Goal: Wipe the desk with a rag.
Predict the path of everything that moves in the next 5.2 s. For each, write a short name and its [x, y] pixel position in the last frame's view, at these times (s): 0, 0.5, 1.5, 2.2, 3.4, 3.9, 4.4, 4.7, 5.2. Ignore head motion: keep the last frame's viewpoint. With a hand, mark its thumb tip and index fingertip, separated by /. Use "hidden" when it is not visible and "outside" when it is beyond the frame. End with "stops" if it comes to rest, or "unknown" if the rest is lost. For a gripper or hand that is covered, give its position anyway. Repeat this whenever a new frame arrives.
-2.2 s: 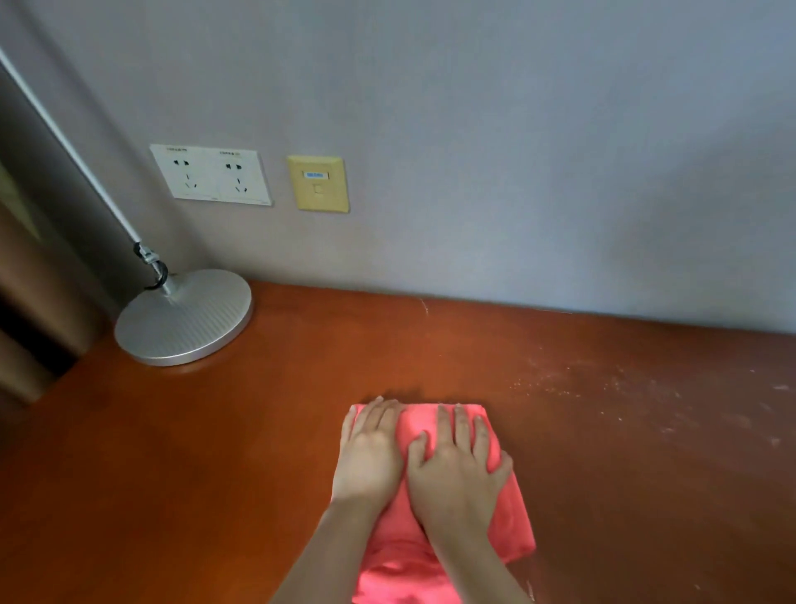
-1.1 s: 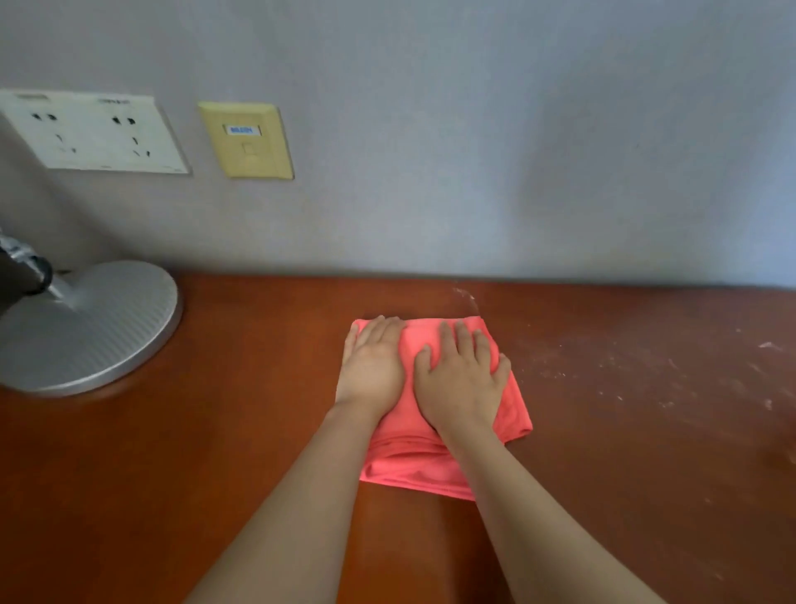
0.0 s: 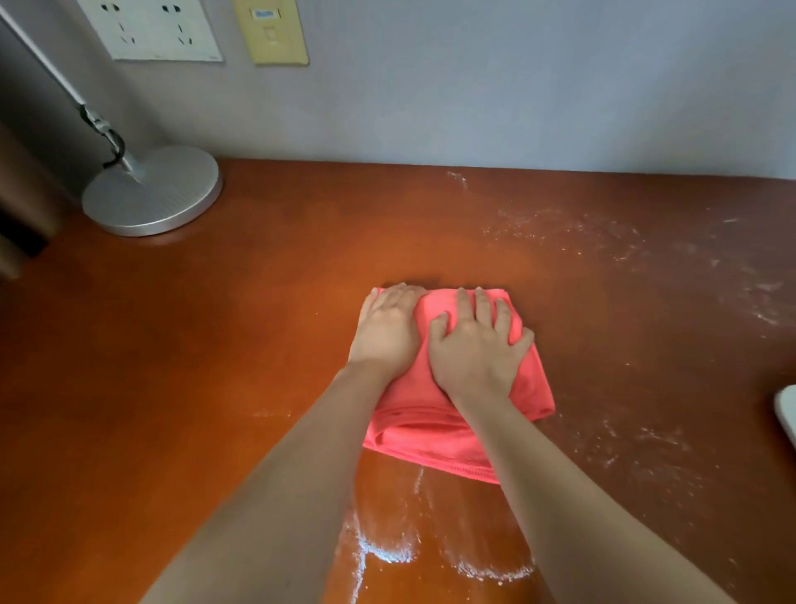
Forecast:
coral pink rag: [445, 382] [438, 273] [446, 496] [385, 428] outside outside [543, 470] [530, 366] [525, 266]
left hand: [414, 305]/[421, 283] [413, 213]/[424, 200] [386, 426]/[399, 382] [339, 353]/[353, 325] [398, 596]/[379, 530] [528, 530]/[493, 469] [517, 364]/[491, 322] [523, 277]/[502, 244] [522, 192]/[510, 170]
right hand: [446, 314]/[463, 285] [440, 217]/[458, 201] [440, 450]/[454, 394] [374, 368]/[397, 329] outside/[444, 522] [561, 548]/[566, 478] [542, 379]/[550, 339] [538, 290]/[553, 266] [537, 202]/[549, 187]

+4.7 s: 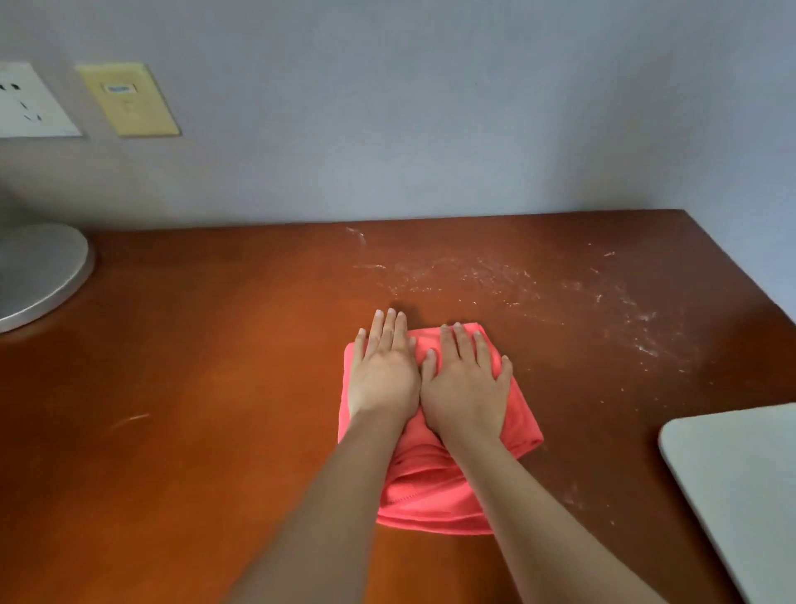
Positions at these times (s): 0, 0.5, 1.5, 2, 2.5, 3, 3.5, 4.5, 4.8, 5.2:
coral pink rag: [433, 430] [429, 317] [422, 316] [402, 423] [388, 370] [373, 263] [370, 292] [182, 536] [137, 447] [215, 458]
left hand: [416, 338]/[395, 303] [417, 245]/[405, 223] [401, 265]/[392, 245] [365, 363]/[358, 326] [350, 310]/[349, 281] [339, 215]/[337, 201] [336, 252]/[332, 229] [100, 485]/[93, 441] [41, 425]/[15, 406] [158, 457]/[154, 450]
right hand: [432, 349]/[448, 320] [431, 254]/[444, 236] [421, 262]/[430, 241] [396, 356]/[412, 320] [373, 313]/[381, 285] [359, 212]/[366, 203] [358, 253]/[364, 232] [151, 477]/[173, 452] [80, 400]/[82, 370] [174, 430]/[169, 416]

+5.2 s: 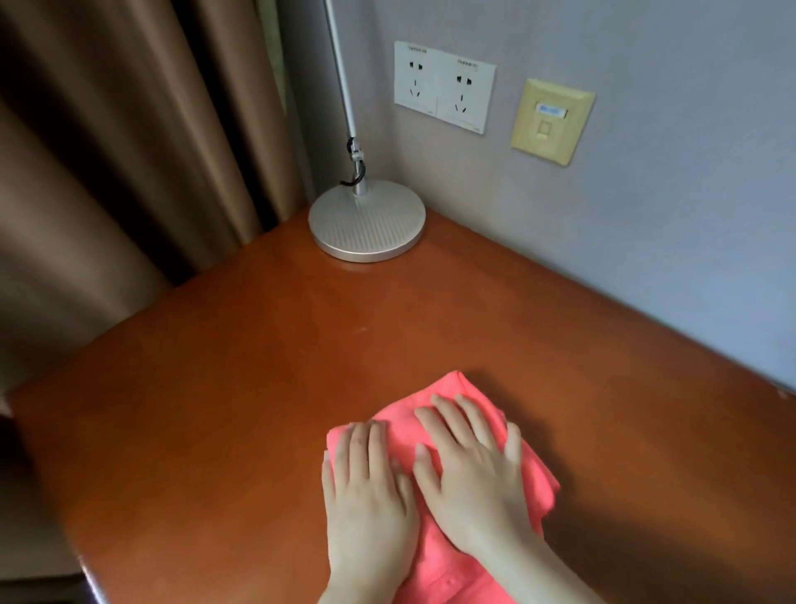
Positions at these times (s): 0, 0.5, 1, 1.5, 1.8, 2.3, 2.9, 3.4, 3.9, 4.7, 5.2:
coral pink rag: [432, 501] [446, 510] [284, 355] [292, 357] [322, 389] [373, 523] [275, 403] [218, 316] [261, 388] [286, 316] [271, 285]
right hand: [418, 449]/[413, 421] [439, 459]/[443, 414] [278, 296]/[286, 265] [282, 304]/[295, 282] [310, 332]/[322, 307] [356, 450]/[363, 405] [248, 342]/[261, 316] [191, 268]/[205, 252] [242, 340]/[258, 316] [270, 265]/[282, 244] [256, 241]/[265, 221]

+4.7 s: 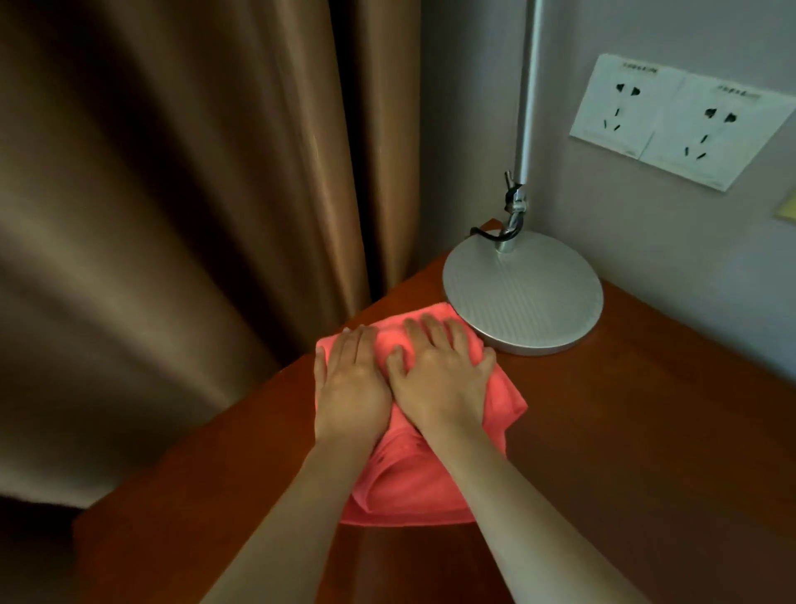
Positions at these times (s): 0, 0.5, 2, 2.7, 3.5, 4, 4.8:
coral pink rag: [413, 417] [389, 364] outside outside hidden outside outside
left hand: [374, 353]/[362, 316] [348, 316]/[337, 292] outside outside unknown
right hand: [398, 347]/[408, 314] [376, 308]/[384, 278] outside outside unknown

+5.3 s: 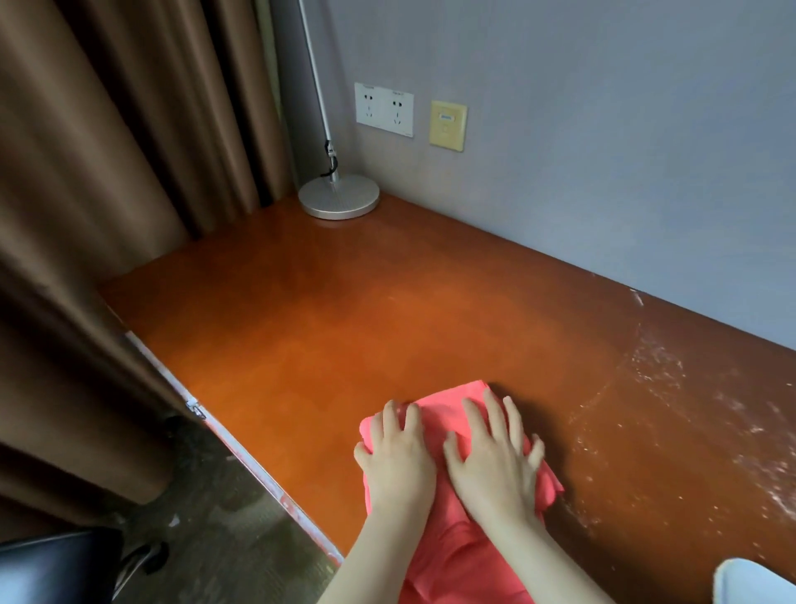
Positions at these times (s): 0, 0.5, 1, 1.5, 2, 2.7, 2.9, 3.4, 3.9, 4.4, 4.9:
coral pink rag: [454, 501] [412, 350] [357, 363] [349, 408] [311, 390] [364, 493] [403, 542] [433, 563] [549, 535] [626, 456] [627, 444]
left hand: [420, 421]/[413, 396] [406, 296]/[398, 278] [305, 324]/[306, 316] [307, 374]/[309, 386] [249, 349]/[250, 346] [328, 443]/[309, 431] [368, 487]/[340, 467] [405, 527]/[366, 521] [523, 506]/[478, 501] [620, 428]/[565, 419] [602, 396]/[556, 378]
right hand: [446, 435]/[457, 399] [415, 307]/[427, 286] [339, 319]/[338, 304] [331, 386]/[329, 376] [289, 342]/[287, 323] [353, 432]/[351, 400] [394, 475]/[389, 436] [414, 497]/[397, 455] [524, 478]/[494, 443] [606, 408]/[580, 382] [606, 392]/[586, 366]

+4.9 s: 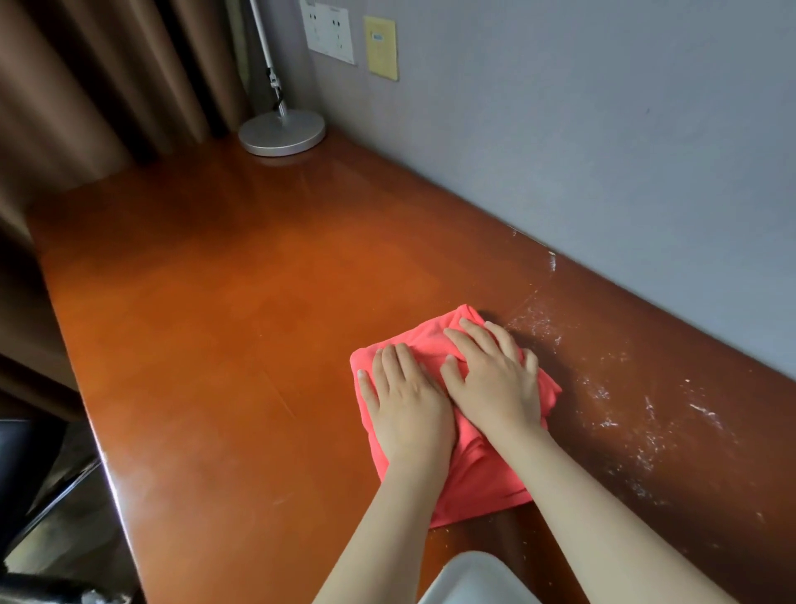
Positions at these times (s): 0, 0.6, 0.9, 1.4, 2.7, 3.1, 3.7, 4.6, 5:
coral pink rag: [451, 415] [416, 400] [438, 368] [534, 312] [598, 464] [621, 438] [731, 423] outside outside
left hand: [420, 358]/[394, 335] [391, 376]/[377, 384] [413, 339]/[402, 353] [523, 263]/[492, 263] [554, 441]/[527, 409] [590, 431]/[545, 406] [693, 381]/[669, 335] outside [792, 534]/[758, 460]
right hand: [448, 357]/[444, 328] [404, 338]/[392, 318] [427, 310]/[415, 293] [533, 265]/[527, 245] [542, 414]/[530, 366] [601, 384]/[572, 341] [709, 370]/[702, 332] outside [791, 505]/[789, 448]

